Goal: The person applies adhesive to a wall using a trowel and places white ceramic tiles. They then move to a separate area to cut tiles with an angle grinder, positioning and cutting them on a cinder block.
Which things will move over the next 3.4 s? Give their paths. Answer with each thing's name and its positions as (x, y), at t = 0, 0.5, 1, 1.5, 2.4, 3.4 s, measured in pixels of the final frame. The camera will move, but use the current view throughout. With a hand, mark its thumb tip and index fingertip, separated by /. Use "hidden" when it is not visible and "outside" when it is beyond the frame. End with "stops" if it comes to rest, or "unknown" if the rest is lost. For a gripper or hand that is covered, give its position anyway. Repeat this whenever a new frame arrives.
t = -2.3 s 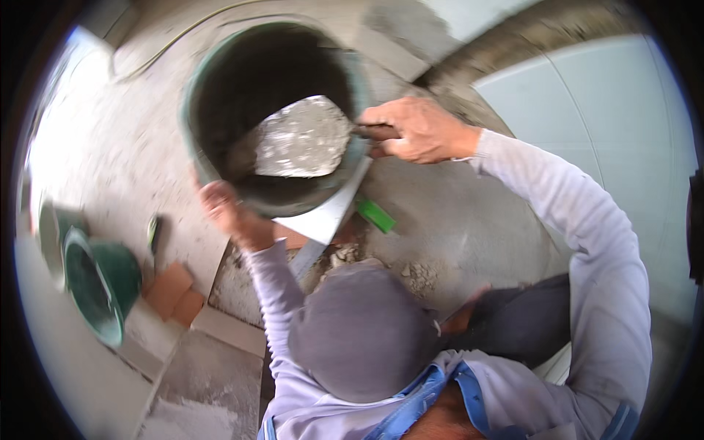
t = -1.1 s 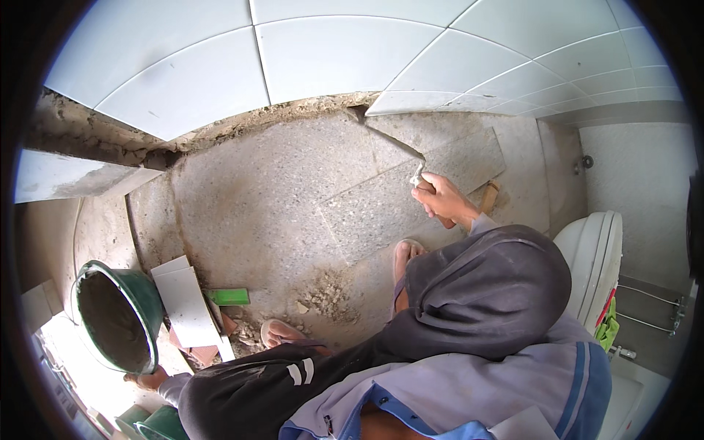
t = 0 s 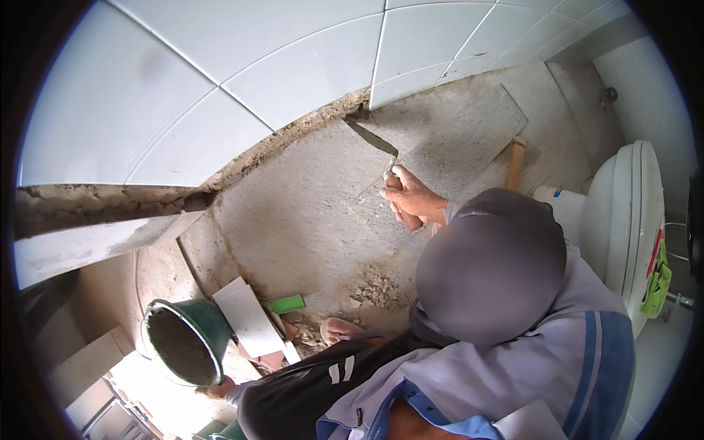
pointed steel trowel with wooden handle: (386, 148) (409, 138) (413, 146) (425, 148) (216, 314) (264, 263)
green bucket of mortar: (187, 342) (189, 336) (192, 331) (194, 333) (204, 324) (205, 329)
left hand: (196, 385)/(196, 384) (204, 372)/(193, 383) (200, 368)/(198, 374) (202, 364)/(195, 364) (211, 364)/(201, 357) (215, 356)/(208, 355)
right hand: (381, 191)/(391, 171) (395, 178)/(401, 168) (401, 183)/(407, 180) (433, 181)/(437, 185) (211, 289)/(207, 283) (304, 281)/(304, 265)

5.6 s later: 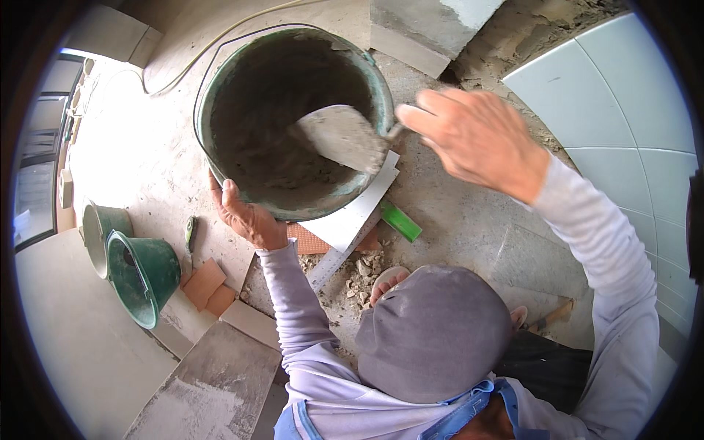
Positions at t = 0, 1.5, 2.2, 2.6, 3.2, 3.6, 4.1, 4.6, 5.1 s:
pointed steel trowel with wooden handle: (357, 141) (576, 238) (582, 239) (583, 234) (577, 232) (574, 239) (560, 233) (569, 216) (559, 223)
green bucket of mortar: (295, 123) (272, 116) (267, 115) (266, 115) (264, 115) (256, 117) stops
left hand: (231, 185)/(214, 166) (209, 167)/(198, 160) (211, 167)/(193, 159) (219, 171)/(198, 160) (220, 168)/(198, 156) (212, 168)/(186, 160) (212, 168)/(188, 160) (207, 171)/(193, 157) (203, 168)/(186, 156)
right hand: (434, 125)/(430, 120) (560, 266)/(558, 273) (565, 248)/(557, 249) (567, 245)/(559, 247) (562, 240)/(554, 245) (561, 251)/(550, 256) (540, 247)/(535, 253) (553, 216)/(547, 221) (546, 254)/(548, 256)

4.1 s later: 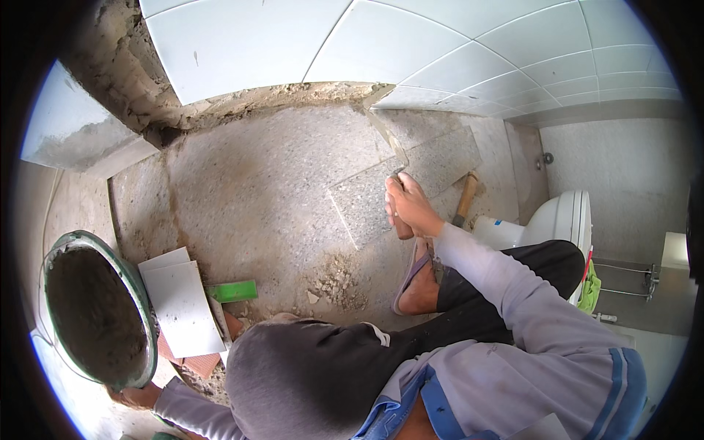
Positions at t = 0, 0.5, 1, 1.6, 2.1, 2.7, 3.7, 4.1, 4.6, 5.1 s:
pointed steel trowel with wooden handle: (396, 148) (389, 126) (390, 138) (393, 146) (397, 134) (413, 133) (409, 141) (376, 144) (404, 133) (392, 144)
left hand: (120, 364)/(106, 372) (120, 369)/(105, 370) (116, 371)/(103, 373) (109, 378)/(103, 373) (108, 373)/(100, 373) (105, 361)/(96, 361) (105, 368)/(96, 369) (158, 417)/(148, 405) outside outside/(298, 389)
right hand: (386, 180)/(388, 189) (372, 142)/(370, 153) (401, 178)/(407, 175) (395, 183)/(400, 180) (386, 155)/(385, 164) (396, 156)/(394, 165) (431, 177)/(434, 167) (405, 181)/(405, 172) (424, 161)/(427, 152) (377, 182)/(378, 175)

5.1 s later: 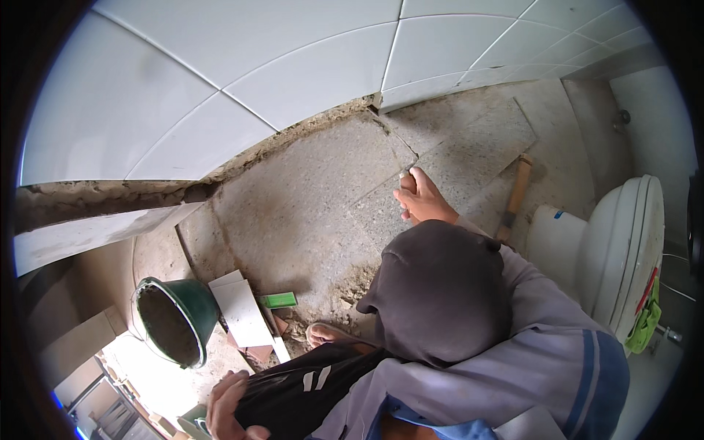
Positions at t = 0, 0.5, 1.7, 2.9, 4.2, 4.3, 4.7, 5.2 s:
pointed steel trowel with wooden handle: (407, 147) (415, 147) (141, 329) (162, 305) stops
wide white ceramic tile: (241, 313) (241, 313) (241, 313) (269, 289) (326, 119) (327, 117) (330, 114) (330, 110)
left hand: outside/(239, 381) outside/(245, 392) (233, 381)/(223, 371) (245, 327)/(236, 323) (286, 135)/(283, 135) (288, 134)/(282, 134) (289, 131)/(285, 130) (288, 129)/(285, 128)
right hand: (396, 192)/(404, 181) (409, 203)/(421, 203) (153, 308)/(137, 300) (307, 264)/(280, 252) (371, 135)/(369, 135) (374, 143)/(372, 144) (375, 114)/(373, 101) (377, 118)/(383, 94)

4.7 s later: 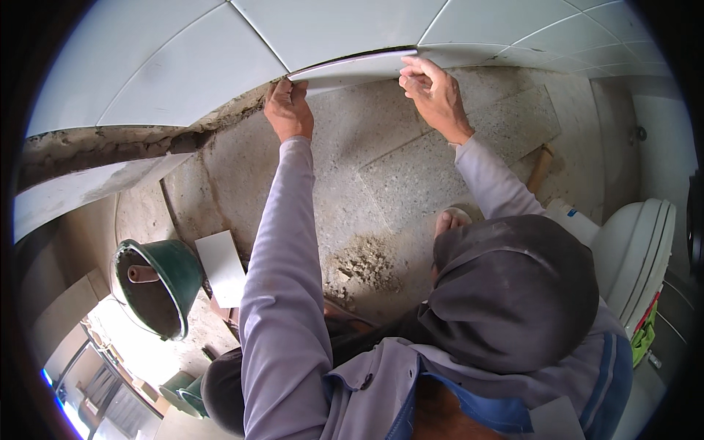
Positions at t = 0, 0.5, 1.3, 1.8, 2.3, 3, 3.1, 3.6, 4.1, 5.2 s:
wide white ceramic tile: (352, 69) (352, 65) (348, 71) (342, 72) (250, 107) (254, 104) (253, 104) (250, 105) (249, 107) (253, 132)
left hand: (301, 83)/(296, 82) (300, 80)/(297, 80) (292, 85)/(290, 84) (296, 86)/(289, 89) (215, 122)/(213, 127) (211, 113)/(215, 123) (210, 114)/(214, 125) (207, 114)/(210, 121) (214, 104)/(211, 115) (203, 127)/(209, 134)
right hand: (404, 77)/(403, 63) (407, 81)/(416, 57) (413, 74)/(415, 50) (396, 77)/(403, 55) (306, 104)/(309, 79) (299, 77)/(309, 80) (298, 78)/(309, 81) (291, 78)/(302, 83) (295, 74)/(305, 77) (295, 97)/(308, 99)

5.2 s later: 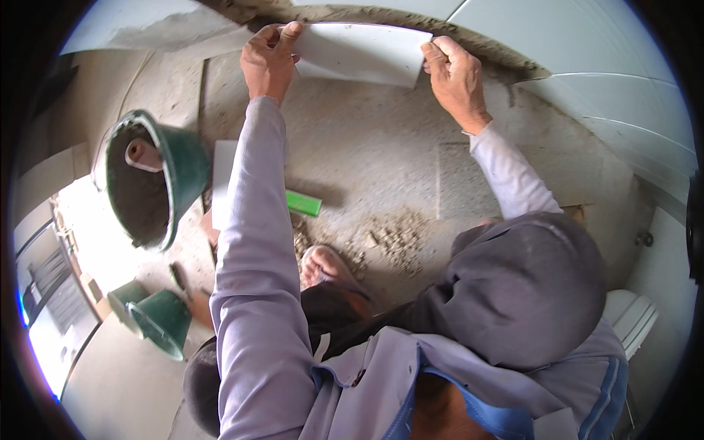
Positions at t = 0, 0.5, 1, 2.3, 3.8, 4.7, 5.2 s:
wide white ceramic tile: (357, 53) (329, 129) (330, 153) (336, 142) stops
narrow white ceramic tile: (224, 181) (224, 181) (239, 186) (461, 65) (482, 53) (485, 57) (473, 51)
left hand: (298, 20)/(293, 33) (270, 113)/(252, 111) (230, 212)/(220, 239) (405, 48)/(407, 46) (438, 31)/(424, 31) (433, 26)/(426, 25) (432, 24)/(424, 24)
right hand: (423, 45)/(428, 55) (384, 100)/(388, 111) (388, 159)/(383, 168) (513, 91)/(504, 84) (516, 91)/(530, 66) (508, 106)/(519, 75) (496, 141)/(506, 112)

